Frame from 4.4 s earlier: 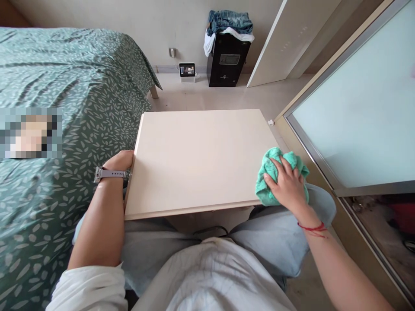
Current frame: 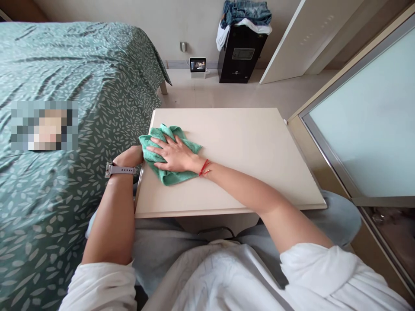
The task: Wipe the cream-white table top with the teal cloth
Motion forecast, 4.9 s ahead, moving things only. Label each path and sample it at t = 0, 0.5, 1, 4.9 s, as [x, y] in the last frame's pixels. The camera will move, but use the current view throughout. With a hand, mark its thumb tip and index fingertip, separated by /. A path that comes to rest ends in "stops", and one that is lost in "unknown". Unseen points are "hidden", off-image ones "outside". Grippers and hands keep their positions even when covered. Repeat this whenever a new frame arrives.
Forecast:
teal cloth: [170, 155] [254, 134] [266, 154] [227, 162]
right hand: [158, 162]/[146, 148] [237, 132]/[238, 120] [248, 145]/[254, 135] [210, 155]/[217, 142]

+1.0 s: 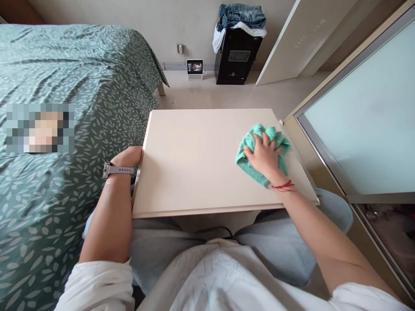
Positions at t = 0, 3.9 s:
teal cloth: [262, 154] [224, 162]
left hand: [140, 154]/[146, 159] [153, 137]/[154, 137]
right hand: [244, 146]/[250, 136] [207, 155]/[214, 142]

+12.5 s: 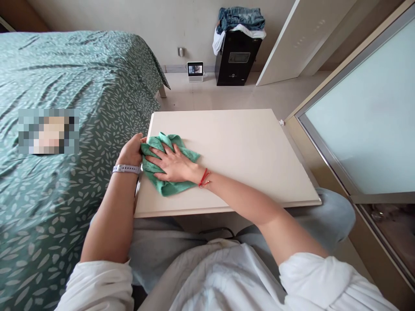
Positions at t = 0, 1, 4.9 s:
teal cloth: [169, 162] [252, 162] [273, 127]
right hand: [157, 171]/[146, 157] [234, 152]/[243, 141] [262, 120]/[267, 113]

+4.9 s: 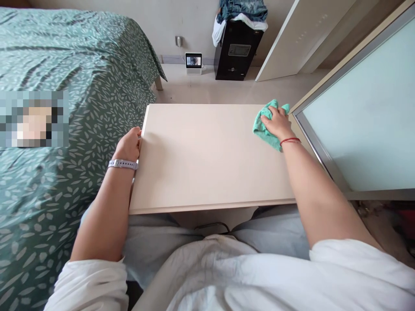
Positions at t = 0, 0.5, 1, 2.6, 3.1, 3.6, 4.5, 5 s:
teal cloth: [271, 124] [206, 116] [157, 131] [208, 124] [161, 142] [220, 124] [248, 133] [180, 135]
right hand: [261, 117]/[266, 109] [189, 115]/[190, 104] [140, 137]/[134, 127] [194, 120]/[198, 113] [147, 149]/[137, 137] [206, 125]/[203, 113] [235, 127]/[238, 120] [164, 138]/[163, 126]

